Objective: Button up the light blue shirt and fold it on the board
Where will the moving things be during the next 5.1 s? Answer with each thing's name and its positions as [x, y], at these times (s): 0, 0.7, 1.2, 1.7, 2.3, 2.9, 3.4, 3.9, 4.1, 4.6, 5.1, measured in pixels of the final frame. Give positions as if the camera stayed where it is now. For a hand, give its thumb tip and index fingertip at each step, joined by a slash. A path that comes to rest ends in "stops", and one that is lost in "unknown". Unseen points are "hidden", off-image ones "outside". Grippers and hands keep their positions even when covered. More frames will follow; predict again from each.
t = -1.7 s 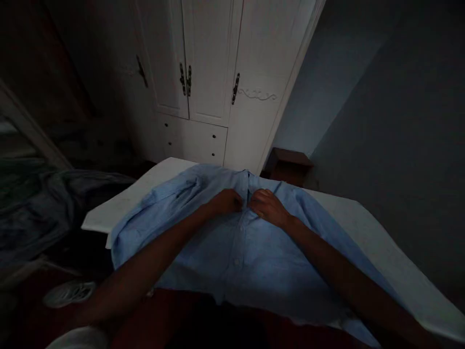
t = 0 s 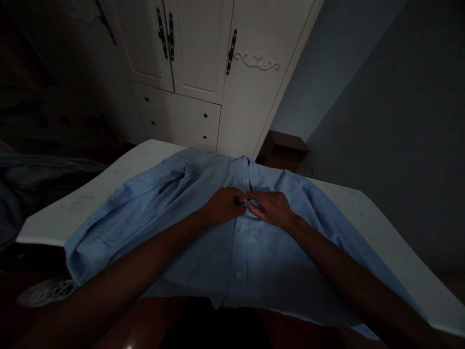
left hand: [244, 209]/[246, 206] [246, 208]/[252, 192] [246, 205]/[251, 186] [246, 204]/[251, 189] [246, 203]/[253, 193] [245, 200]/[248, 191] [245, 200]/[249, 192] [249, 198]/[248, 193] [249, 196]/[246, 199] [245, 195]/[242, 198] [241, 199]/[240, 192]
right hand: [249, 204]/[245, 197] [250, 205]/[246, 184] [251, 204]/[249, 182] [253, 202]/[252, 179] [254, 199]/[250, 185] [255, 195]/[255, 200] [251, 201]/[251, 199] stops

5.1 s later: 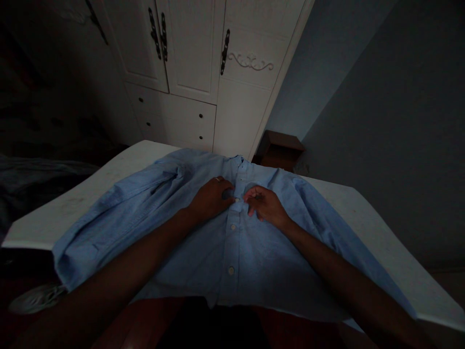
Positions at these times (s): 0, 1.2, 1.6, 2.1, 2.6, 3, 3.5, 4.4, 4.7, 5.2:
left hand: [235, 199]/[234, 192] [228, 187]/[221, 182] [234, 178]/[234, 182] [237, 180]/[238, 183] [241, 177]/[244, 179] [241, 178]/[247, 180] [239, 184]/[243, 182] stops
right hand: [243, 198]/[245, 199] [253, 196]/[257, 185] [251, 181]/[233, 169] [245, 180]/[242, 182] [247, 181]/[244, 180] [248, 180]/[242, 181] [245, 181]/[241, 182] stops

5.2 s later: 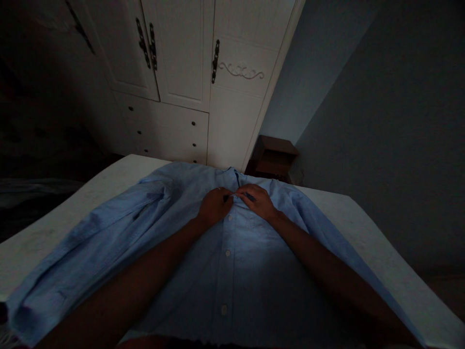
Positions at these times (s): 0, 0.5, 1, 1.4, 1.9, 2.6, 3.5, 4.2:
left hand: [231, 197]/[234, 196] [235, 198]/[235, 200] [232, 198]/[234, 199] [231, 194]/[234, 195] [234, 198]/[237, 200] [232, 194]/[233, 196] [226, 190]/[226, 193] [226, 197]/[216, 182]
right hand: [237, 195]/[236, 195] [239, 194]/[235, 197] [238, 195]/[234, 196] [239, 192]/[237, 194] [235, 197]/[237, 198] [237, 198]/[237, 198] [235, 194]/[241, 190] [252, 194]/[258, 185]

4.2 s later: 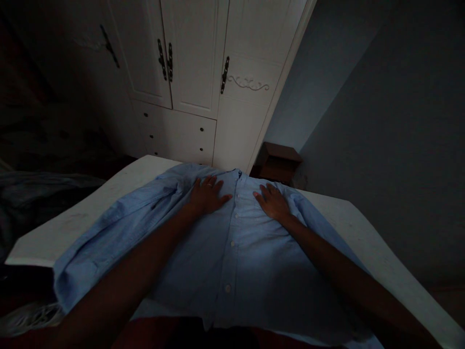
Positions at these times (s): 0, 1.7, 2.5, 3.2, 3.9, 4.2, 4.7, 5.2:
light blue button-up shirt: [232, 242] [225, 248] [224, 255] [237, 282] [234, 246] stops
left hand: [231, 195]/[222, 182] [110, 161]/[113, 169] [223, 260]/[213, 226] [220, 310]/[215, 267] [234, 193]/[245, 187] [236, 185]/[236, 183] [237, 185]/[234, 183] [237, 185]/[238, 183]
right hand: [255, 194]/[261, 187] [364, 221]/[364, 223] [311, 267]/[309, 250] unknown

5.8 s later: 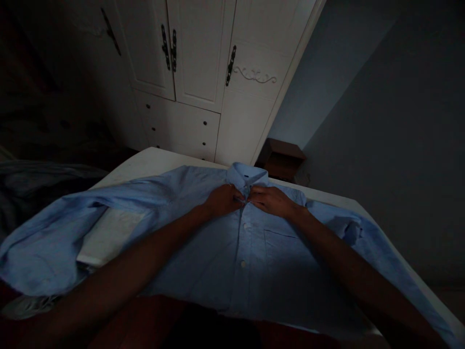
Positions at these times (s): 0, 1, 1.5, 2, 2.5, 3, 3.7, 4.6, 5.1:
left hand: [243, 203]/[245, 202] [246, 198]/[249, 201] [248, 206]/[247, 205] [244, 204]/[249, 203] [243, 201]/[248, 202] [243, 202]/[248, 202] [245, 197]/[244, 184] [242, 199]/[243, 197] [243, 201]/[242, 196]
right hand: [251, 203]/[246, 204] [251, 202]/[246, 201] [250, 203]/[246, 199] [253, 198]/[245, 199] [250, 199]/[252, 203] [249, 202]/[249, 203] [249, 203]/[249, 202] [245, 203]/[248, 202] [254, 197]/[255, 196]

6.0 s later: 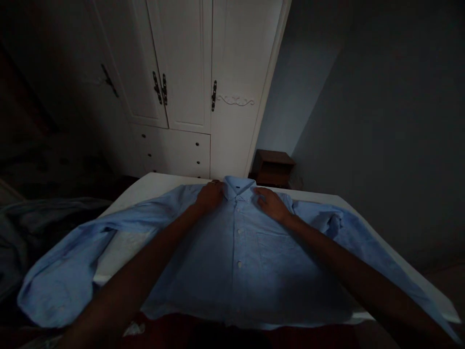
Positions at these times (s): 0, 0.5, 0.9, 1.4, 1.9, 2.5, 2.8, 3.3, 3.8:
left hand: [224, 191]/[227, 187] [234, 202]/[239, 195] [235, 198]/[236, 196] [239, 194]/[240, 193] [239, 195]/[240, 196] [237, 203]/[240, 197] [237, 202]/[239, 198] [236, 198]/[242, 196] [237, 198]/[241, 197]
right hand: [258, 199]/[250, 191] [246, 199]/[237, 192] [242, 200]/[241, 199] [241, 198]/[239, 198] [239, 199]/[239, 196] [239, 200]/[239, 197] [239, 201]/[237, 198] [240, 199]/[239, 199] [246, 199]/[243, 199]

